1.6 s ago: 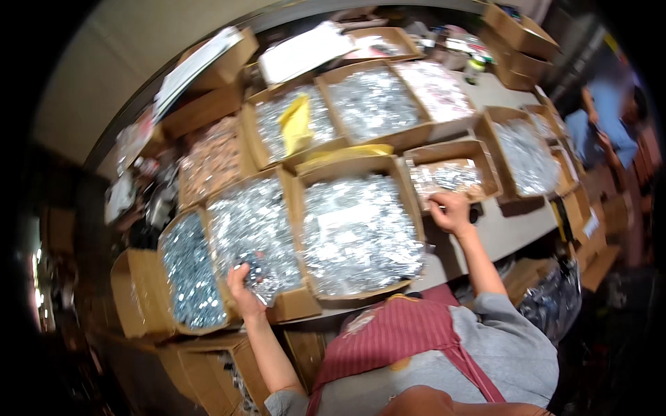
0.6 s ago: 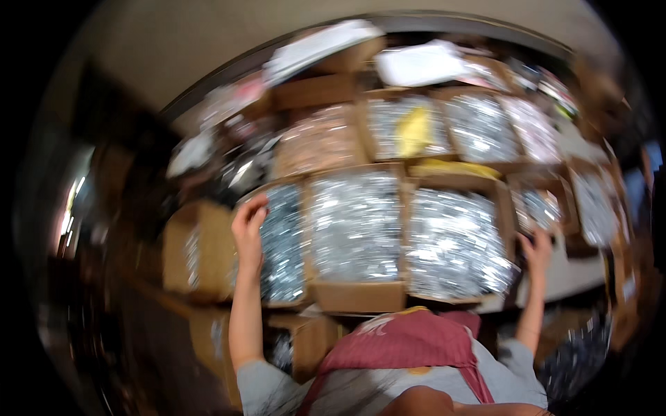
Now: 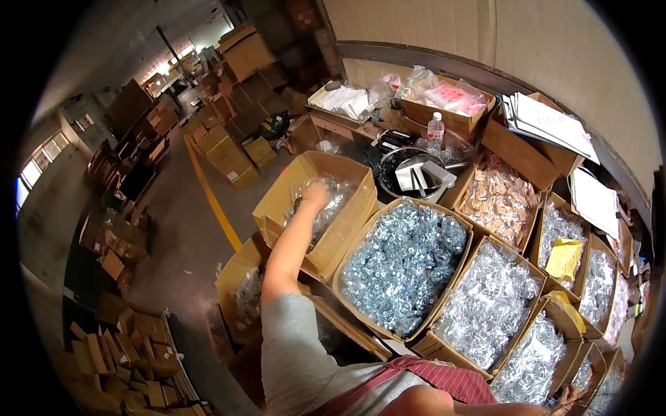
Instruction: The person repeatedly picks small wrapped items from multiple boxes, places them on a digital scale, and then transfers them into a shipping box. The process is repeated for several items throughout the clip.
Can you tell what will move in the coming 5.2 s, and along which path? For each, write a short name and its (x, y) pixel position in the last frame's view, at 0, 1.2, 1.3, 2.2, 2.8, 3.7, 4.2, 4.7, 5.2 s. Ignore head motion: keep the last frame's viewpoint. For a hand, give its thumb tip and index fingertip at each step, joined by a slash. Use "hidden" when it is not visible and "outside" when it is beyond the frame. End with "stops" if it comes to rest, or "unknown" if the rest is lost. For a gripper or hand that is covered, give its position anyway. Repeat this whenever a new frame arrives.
small clear bag of metal parts: (315, 198) (376, 331) (376, 328) hidden hidden hidden hidden hidden hidden
clear bag of silver bars: hidden (255, 301) (254, 299) (478, 351) (607, 378) (585, 392) stops
bunch of plastic-wrapped black legs: hidden hidden hidden hidden hidden hidden (299, 368) (318, 366) (249, 402)
left hand: (325, 195)/(323, 188) (263, 306)/(262, 306) (266, 313)/(264, 314) (475, 399)/(487, 395) (516, 411)/(530, 386) outside (286, 362)/(289, 357) (316, 372)/(318, 367) (240, 397)/(248, 392)
right hand: (567, 388)/(572, 385) (378, 335)/(375, 327) (380, 334)/(376, 326) (502, 353)/(485, 353) unknown

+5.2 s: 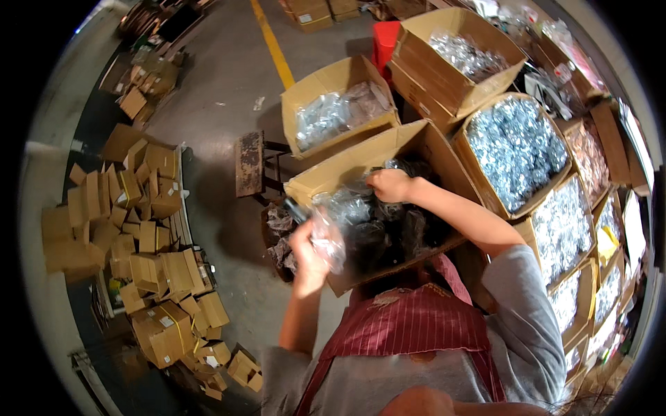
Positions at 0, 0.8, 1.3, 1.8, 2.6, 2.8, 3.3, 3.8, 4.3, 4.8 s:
bunch of plastic-wrapped black legs: (318, 229) (333, 256) (323, 298) (327, 288) (298, 275) (307, 242) (452, 235) (546, 319) (499, 299) (423, 309)
black leg with square plate: hidden hidden hidden hidden hidden (369, 211) (465, 254) hidden hidden hidden
left hand: (309, 218)/(322, 212) (326, 260)/(333, 240) (315, 305)/(323, 287) (317, 292)/(322, 263) (277, 279)/(291, 252) (289, 230)/(307, 209) (443, 218)/(460, 225) (535, 303)/(542, 306) (498, 303)/(502, 286) (420, 322)/(422, 311)
right hand: (379, 191)/(374, 186) (340, 246)/(331, 235) (360, 216)/(359, 207) (353, 260)/(340, 245) (343, 202)/(352, 205) (356, 180)/(355, 192) (505, 219)/(486, 241) (554, 337)/(549, 335) (529, 374)/(526, 368) (445, 345)/(442, 344)

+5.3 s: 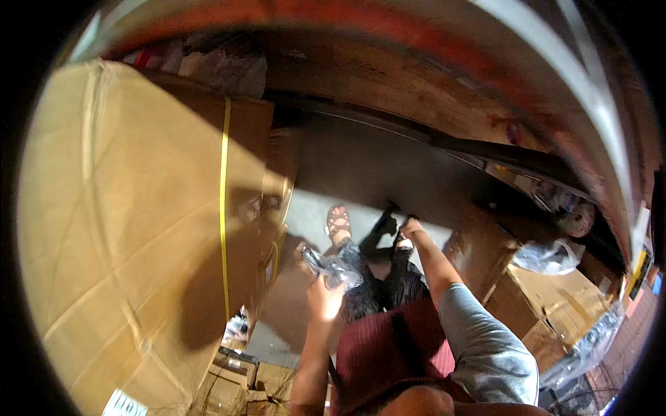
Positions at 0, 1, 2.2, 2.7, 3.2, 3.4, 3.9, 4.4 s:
bunch of plastic-wrapped black legs: (330, 267) (558, 390) hidden hidden hidden hidden hidden hidden
left hand: (343, 280)/(331, 272) (543, 414)/(569, 391) unknown

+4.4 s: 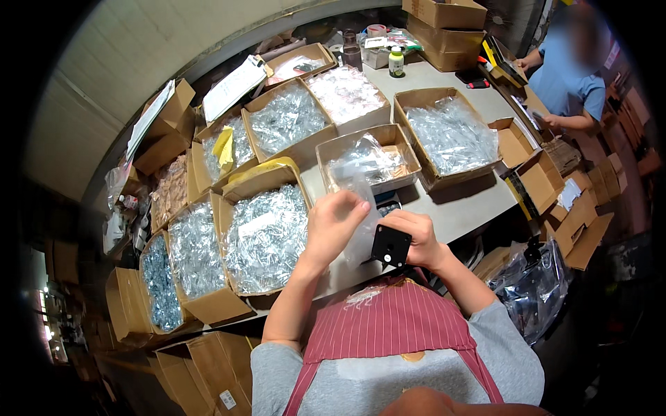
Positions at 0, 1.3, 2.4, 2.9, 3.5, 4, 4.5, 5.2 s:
small taped cardboard tray: (368, 161) (368, 161) (368, 161) (368, 161) (368, 161) (367, 162) (411, 111) (508, 74)
clear bag of silver bars: (366, 158) (366, 158) (366, 158) (366, 158) (366, 158) (366, 158) (392, 115) (482, 104)
bunch of plastic-wrapped black legs: hidden hidden (371, 235) (352, 256) (304, 250) (291, 253) (294, 224) (356, 118)
black leg with square plate: (391, 245) (352, 220) (341, 272) (335, 258) hidden hidden hidden hidden
clear plastic sleeve: (356, 208) (316, 218) (340, 245) hidden hidden hidden hidden hidden
left hand: (363, 206)/(356, 206) (366, 242)/(351, 207) (361, 261)/(356, 257) (359, 264)/(354, 254) (286, 262)/(289, 242) (274, 264)/(268, 239) (277, 217)/(274, 193) (348, 93)/(354, 87)
right hand: (387, 241)/(382, 223) (340, 233)/(332, 199) (376, 240)/(385, 228) (370, 263)/(374, 257) (412, 205)/(398, 205) (411, 164)/(404, 170) (479, 126)/(460, 121) (513, 93)/(531, 80)

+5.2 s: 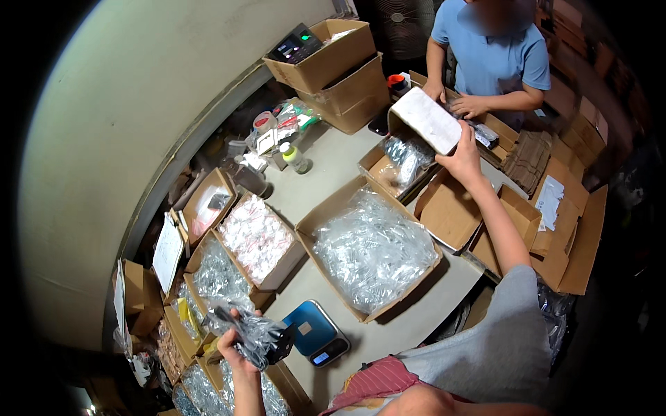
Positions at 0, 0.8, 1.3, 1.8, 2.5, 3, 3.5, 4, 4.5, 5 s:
small taped cardboard tray: (425, 127) (452, 122) (456, 120) (462, 119) (299, 343) (311, 328) stops
bunch of plastic-wrapped black legs: (253, 335) (376, 148) (414, 152) (408, 165) stops
small bag of wooden dowels: hidden hidden hidden hidden hidden (185, 378) (169, 355) (181, 309) (178, 310) (180, 294)
left hand: (229, 332)/(234, 311) (378, 136)/(384, 134) (412, 175)/(404, 152) (296, 243)/(296, 234) (231, 410)/(225, 402) (187, 387)/(180, 386) (169, 363)/(167, 361) (177, 314)/(178, 314) (175, 310)/(175, 313) (169, 295)/(174, 295)
right hand: (438, 156)/(459, 122) (466, 161)/(492, 142) (468, 154)/(485, 147) (477, 164)/(483, 154) (330, 346)/(328, 344) (387, 335)/(384, 331) (398, 347)/(397, 348) (397, 347)/(399, 344) (390, 346)/(394, 345) (383, 347)/(390, 341)

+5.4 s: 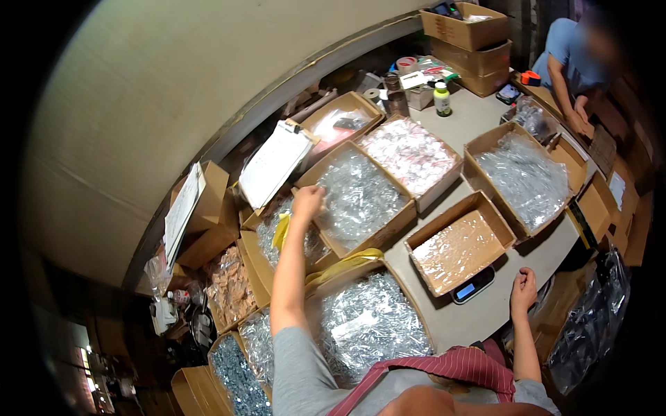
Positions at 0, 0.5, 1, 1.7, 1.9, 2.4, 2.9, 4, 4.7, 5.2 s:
small bag of wooden dowels: (312, 197) (445, 268) (458, 267) stops
small clear bag of hardware: hidden hidden hidden (477, 156) (471, 195) (475, 260) (475, 260) hidden hidden hidden
small bag of silver screws: hidden hidden hidden hidden hidden (355, 304) (365, 283) (481, 254) hidden hidden
left hand: (325, 190)/(322, 192) (460, 229)/(450, 228) (414, 143)/(414, 145) (489, 140)/(488, 143) (494, 174)/(498, 175) (378, 296)/(376, 288) (367, 299)/(364, 299) (291, 368)/(280, 371) outside outside
right hand: (520, 275)/(523, 271) (520, 275)/(520, 271) (547, 249)/(544, 247) (545, 248)/(543, 245) (543, 255)/(540, 252) (544, 264)/(540, 264) (546, 270)/(545, 265) (538, 277)/(538, 270) (503, 318)/(506, 309) (497, 318)/(504, 311)

